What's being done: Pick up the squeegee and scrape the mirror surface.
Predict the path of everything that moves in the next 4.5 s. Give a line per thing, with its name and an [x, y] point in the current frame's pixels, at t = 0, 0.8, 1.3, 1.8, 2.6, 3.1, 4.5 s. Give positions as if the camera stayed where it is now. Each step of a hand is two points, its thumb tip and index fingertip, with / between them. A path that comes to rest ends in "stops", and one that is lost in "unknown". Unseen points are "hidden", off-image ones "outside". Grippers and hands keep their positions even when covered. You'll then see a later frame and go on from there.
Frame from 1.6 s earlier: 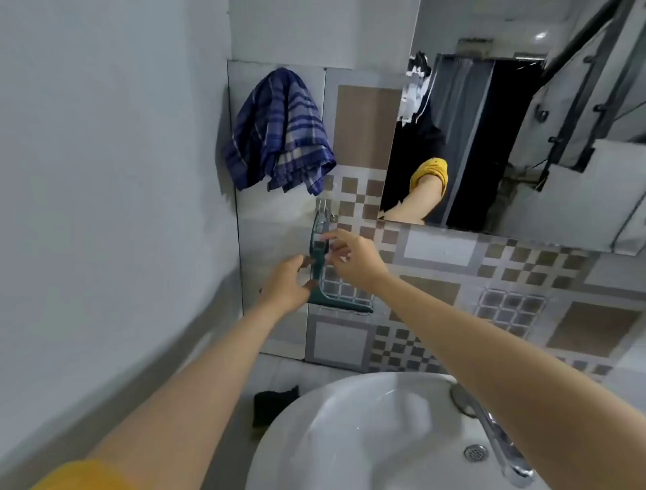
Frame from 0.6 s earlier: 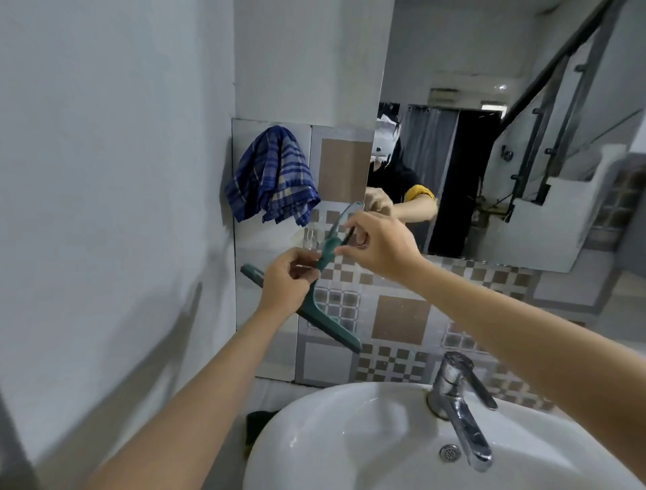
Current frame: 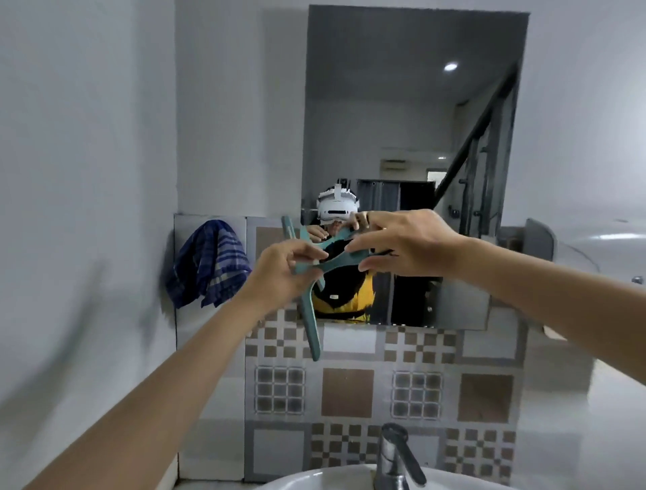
teal squeegee: [323, 263] [332, 62] [335, 65] [409, 67] [521, 66] [513, 96] [340, 132]
left hand: [323, 272]/[328, 258] [304, 224]/[298, 172] [304, 225]/[303, 173] [304, 227]/[308, 174] [303, 230]/[304, 174] [300, 231]/[304, 175] [307, 253]/[306, 193]
right hand: [361, 267]/[347, 248] [362, 51]/[357, 35] [366, 58]/[361, 46] [443, 67]/[441, 54] [555, 74]/[560, 66] [506, 113]/[515, 114] [351, 159]/[361, 155]

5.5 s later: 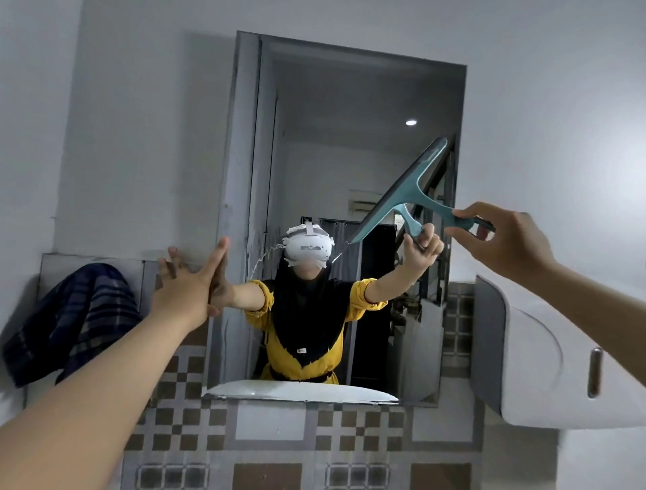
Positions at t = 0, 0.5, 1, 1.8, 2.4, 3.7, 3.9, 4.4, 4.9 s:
teal squeegee: [419, 198] [419, 226] [363, 234] [232, 262] [275, 255] [400, 306] [386, 306] [306, 316] [259, 327]
left hand: [224, 304]/[214, 238] [163, 302]/[125, 250] [217, 299]/[219, 236] [212, 353]/[206, 288] [214, 365]/[207, 296] [212, 364]/[206, 293] [214, 362]/[205, 293] [206, 378]/[204, 314] [210, 385]/[205, 322]
right hand: [450, 230]/[454, 217] [423, 261]/[436, 255] [346, 243]/[359, 253] [225, 301]/[241, 290] [295, 287]/[310, 274] [397, 346]/[411, 345] [375, 334]/[387, 339] [288, 325]/[296, 337] [238, 365]/[250, 368]

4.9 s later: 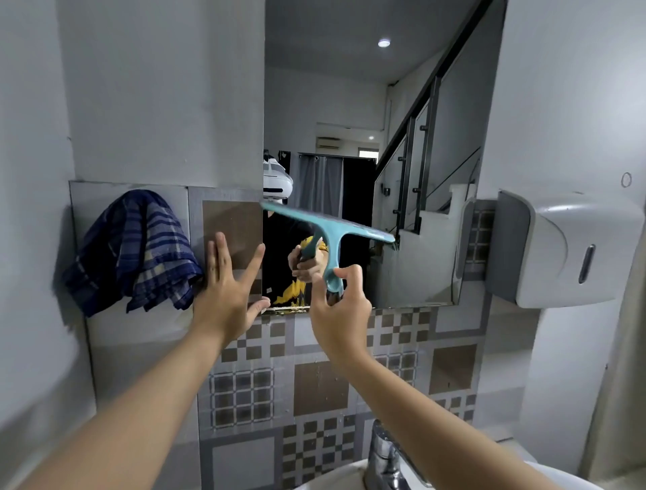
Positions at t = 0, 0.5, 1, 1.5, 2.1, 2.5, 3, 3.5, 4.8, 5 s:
teal squeegee: [333, 242] [342, 242] [375, 247] [438, 262] [436, 295] [411, 305] [338, 313] [310, 327] [327, 376] [312, 395]
left hand: [270, 303]/[259, 246] [265, 308]/[257, 260] [269, 306]/[257, 261] [268, 306]/[255, 261] [268, 305]/[256, 262] [265, 307]/[256, 261] [262, 307]/[255, 259] [241, 323]/[238, 258] [267, 328]/[250, 270] [309, 354]/[309, 322]
right hand: [317, 277]/[330, 278] [351, 287]/[361, 274] [395, 292]/[401, 275] [449, 303]/[459, 292] [433, 324]/[441, 327] [400, 318]/[405, 325] [319, 329]/[325, 335] [294, 365]/[304, 367] [330, 416]/[342, 409] [345, 440]/[351, 421]

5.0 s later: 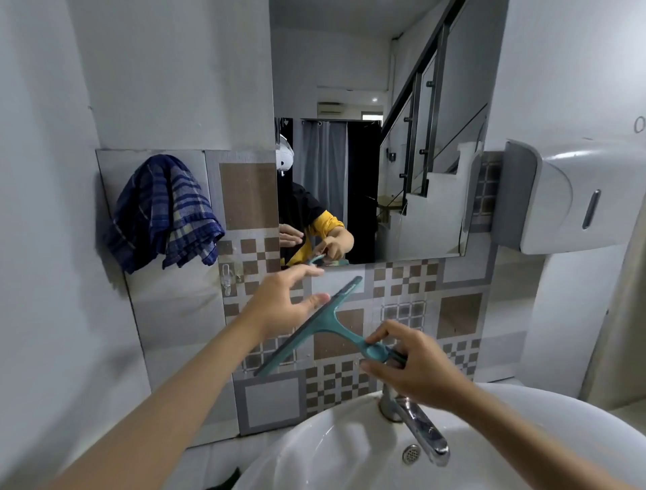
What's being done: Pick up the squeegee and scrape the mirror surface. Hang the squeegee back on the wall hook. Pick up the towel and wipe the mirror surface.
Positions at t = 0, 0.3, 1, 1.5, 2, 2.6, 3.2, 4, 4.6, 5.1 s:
teal squeegee: [334, 326] [332, 334] [267, 349] [233, 349] [235, 356] [237, 343] stops
blue plaid towel: [164, 214] [164, 214] [164, 214] [164, 214] [164, 214] [167, 212] [203, 209] [364, 255] [455, 265] [486, 246]
left hand: [329, 296]/[327, 270] [353, 337]/[361, 329] [281, 328]/[288, 303] [232, 325]/[224, 303] [233, 343]/[227, 324] [173, 218]/[161, 219] [153, 203]/[156, 179] [359, 226]/[349, 198] [472, 218]/[481, 208] [504, 183]/[527, 168]
right hand: [364, 364]/[368, 349] [375, 367]/[366, 335] [313, 280]/[320, 244] [234, 286]/[234, 265] [236, 291]/[238, 278] [158, 154]/[181, 147] [166, 142]/[164, 122] [363, 186]/[363, 160] [560, 209]/[522, 188] [638, 228]/[571, 186]

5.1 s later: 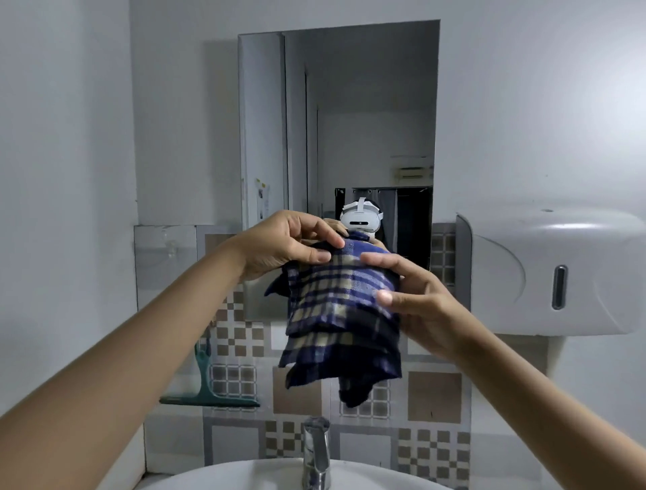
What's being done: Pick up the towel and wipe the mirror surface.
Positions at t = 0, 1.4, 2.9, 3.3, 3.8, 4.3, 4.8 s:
blue plaid towel: [341, 313] [367, 60] [391, 105] [417, 137] [352, 145] [270, 144] [293, 165]
left hand: [328, 259]/[340, 248] [256, 235]/[247, 163] [261, 216]/[243, 151] [263, 219]/[245, 152] [257, 237]/[242, 173] [253, 237]/[239, 179] [248, 246]/[239, 194]
right hand: [379, 305]/[358, 265] [332, 68]/[364, 23] [357, 122]/[386, 70] [382, 146]/[424, 105] [312, 161]/[344, 115] [239, 170]/[246, 119] [271, 201]/[261, 151]

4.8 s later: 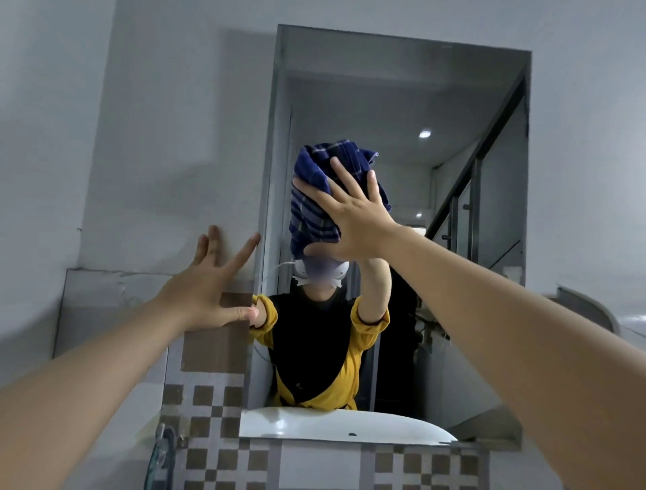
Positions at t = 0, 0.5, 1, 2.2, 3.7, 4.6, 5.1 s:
blue plaid towel: [336, 199] [443, 218] [450, 249] [352, 278] [335, 315] [356, 353] [467, 352]
left hand: [261, 314]/[256, 233] [260, 313]/[255, 236] [260, 343]/[258, 266] [251, 387]/[247, 312] [253, 411]/[243, 342] [242, 427]/[239, 358] [241, 431]/[238, 361]
right hand: [304, 248]/[299, 174] [403, 252]/[427, 181] [399, 242]/[467, 211] [323, 324]/[319, 250] [276, 339]/[326, 280] [337, 408]/[319, 337] [431, 391]/[449, 320]

